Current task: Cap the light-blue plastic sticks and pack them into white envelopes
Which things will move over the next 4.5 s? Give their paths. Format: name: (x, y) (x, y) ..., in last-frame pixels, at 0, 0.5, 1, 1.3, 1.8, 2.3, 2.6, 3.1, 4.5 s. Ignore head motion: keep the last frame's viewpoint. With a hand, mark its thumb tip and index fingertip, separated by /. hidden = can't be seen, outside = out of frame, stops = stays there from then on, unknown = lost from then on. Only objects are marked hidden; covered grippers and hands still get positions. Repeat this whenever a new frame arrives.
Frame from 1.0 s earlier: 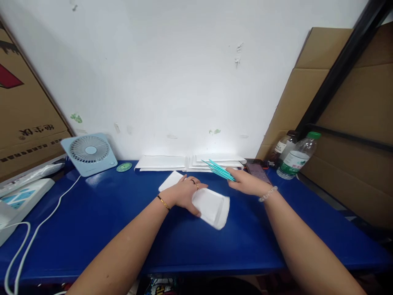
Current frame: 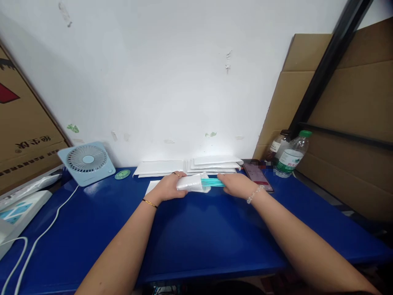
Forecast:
white padded envelope: (183, 184) (181, 183) (184, 182) (183, 181) (181, 180) (181, 176) (179, 175) (178, 172) (175, 166)
bunch of light-blue plastic sticks: (213, 183) (205, 178) (206, 174) (209, 172) (220, 163) (203, 165) (210, 151) (213, 158) hidden
left hand: (186, 192)/(188, 177) (184, 194)/(189, 174) (189, 192)/(193, 172) (187, 191)/(191, 173) (186, 190)/(188, 171) (187, 186)/(188, 167) (186, 184)/(187, 167) (184, 182)/(185, 166) (178, 166)/(183, 157)
right hand: (227, 186)/(222, 182) (213, 171)/(212, 173) (211, 167)/(210, 169) (219, 165)/(219, 168) (233, 159)/(231, 161) (214, 155)/(216, 159) (219, 156)/(223, 155) (224, 159)/(225, 159) (183, 139)/(188, 139)

